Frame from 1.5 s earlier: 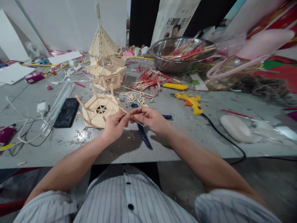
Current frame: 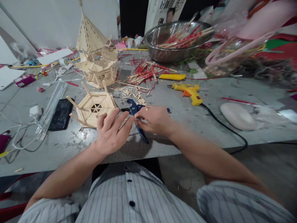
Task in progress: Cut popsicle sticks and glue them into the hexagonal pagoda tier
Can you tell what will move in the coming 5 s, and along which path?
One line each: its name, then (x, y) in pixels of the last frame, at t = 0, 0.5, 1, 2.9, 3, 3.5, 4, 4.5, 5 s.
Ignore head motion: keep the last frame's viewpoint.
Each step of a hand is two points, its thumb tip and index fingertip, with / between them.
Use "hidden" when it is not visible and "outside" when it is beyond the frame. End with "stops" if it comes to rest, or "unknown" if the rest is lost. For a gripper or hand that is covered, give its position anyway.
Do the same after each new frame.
blue pipe cutter: (136, 110) (136, 110) (136, 110) (147, 87) (148, 88) (150, 98) (134, 112) (131, 115) (131, 116)
long wooden stick: (135, 118) (132, 122) (138, 105) (145, 111) (144, 111) (126, 96) (125, 97) (132, 102) (134, 101)
left hand: (128, 126)/(133, 120) (124, 127)/(129, 123) (126, 119)/(130, 122) (127, 123)/(131, 122) (127, 124)/(133, 124) (118, 113)/(123, 117) (118, 114)/(117, 119) (122, 117)/(119, 123) (122, 118)/(120, 122)
right hand: (134, 118)/(136, 119) (133, 125)/(137, 124) (146, 101)/(149, 102) (161, 91)/(157, 95) (167, 89)/(158, 94) (148, 106)/(147, 94) (141, 118)/(135, 105) (139, 122)/(134, 109) (139, 123)/(134, 111)

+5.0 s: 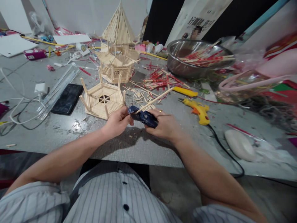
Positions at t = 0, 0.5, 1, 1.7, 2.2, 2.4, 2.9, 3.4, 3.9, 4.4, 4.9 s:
blue pipe cutter: (144, 117) (144, 117) (144, 115) (144, 116) (144, 117) (144, 117) (145, 117) (145, 117) (145, 116) (153, 105) (153, 104)
long wooden stick: (150, 103) (151, 103) (153, 105) (154, 105) (155, 104) (154, 104) (157, 106) (156, 105) (155, 103) (149, 105) (141, 118)
left hand: (133, 117)/(130, 120) (133, 116)/(129, 118) (134, 116)/(128, 120) (133, 116)/(132, 124) (134, 117)/(132, 125) (135, 116)/(132, 124) (138, 119)/(131, 124) (138, 119)/(131, 126) (139, 118)/(134, 124) (136, 116)/(135, 122) (138, 121)/(138, 128)
right hand: (146, 126)/(144, 113) (147, 126)/(145, 115) (149, 123)/(145, 112) (148, 124)/(145, 113) (147, 124)/(146, 116) (147, 124)/(146, 118) (148, 123)/(144, 113) (147, 125)/(145, 117) (149, 122)/(141, 105) (148, 111)/(155, 101) (145, 118)/(140, 115)

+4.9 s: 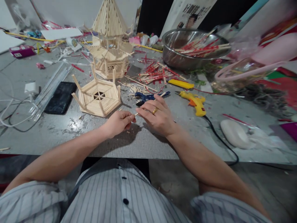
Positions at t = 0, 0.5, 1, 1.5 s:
long wooden stick: (137, 114) (138, 114) (137, 130) (138, 114)
left hand: (134, 117)/(134, 124) (135, 116)/(135, 123) (137, 133)/(133, 140) (133, 115)/(133, 113)
right hand: (141, 113)/(136, 111) (139, 114)/(141, 114) (139, 128)/(138, 129) (138, 111)/(133, 104)

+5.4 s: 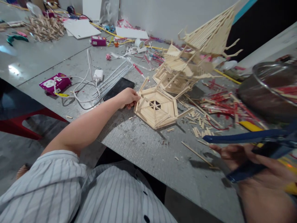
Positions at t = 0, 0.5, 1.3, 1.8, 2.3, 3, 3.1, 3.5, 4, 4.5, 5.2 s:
blue pipe cutter: hidden (226, 139) (203, 137) (230, 135) (230, 135) (213, 128) (235, 129) (253, 138) (291, 149) (215, 138) (206, 141)
short wooden stick piece: (140, 97) (140, 97) (150, 88) (212, 129) (203, 142) (193, 134) (196, 132) (205, 136) (217, 142) (209, 136) (206, 138)
left hand: (140, 99)/(139, 102) (142, 100)/(139, 101) (154, 90)/(151, 93) (213, 129)/(207, 128) (202, 144)/(193, 141) (194, 136)/(184, 141) (200, 135)/(188, 140) (217, 142)/(198, 145) (229, 149)/(207, 148) (213, 140)/(196, 140) (206, 141)/(195, 144)

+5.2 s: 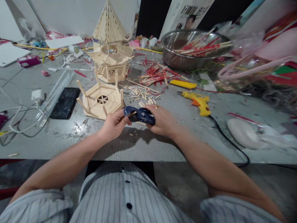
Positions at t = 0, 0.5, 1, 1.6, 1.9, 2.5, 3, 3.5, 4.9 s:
blue pipe cutter: (141, 115) (140, 116) (140, 115) (139, 116) (140, 118) (139, 114) (140, 114) (149, 100) (153, 104)
short wooden stick piece: (131, 115) (131, 114) (131, 114) (133, 116) (133, 117) (130, 113) (130, 113) (129, 111) (106, 131)
hexagonal wooden pagoda tier: (103, 100) (103, 100) (103, 100) (103, 100) (103, 100) (103, 100) (103, 100) (103, 100) (109, 105)
left hand: (131, 117)/(129, 123) (132, 117)/(130, 124) (132, 116)/(127, 121) (134, 118)/(128, 126) (135, 120)/(127, 127) (132, 116)/(126, 122) (131, 115)/(126, 121) (131, 112)/(128, 117) (107, 121)/(104, 124)
right hand: (147, 123)/(140, 110) (146, 124)/(141, 111) (146, 123)/(142, 111) (145, 123)/(140, 111) (145, 124)/(140, 113) (145, 122)/(141, 111) (145, 122)/(141, 113) (149, 109)/(154, 100) (126, 115)/(129, 109)

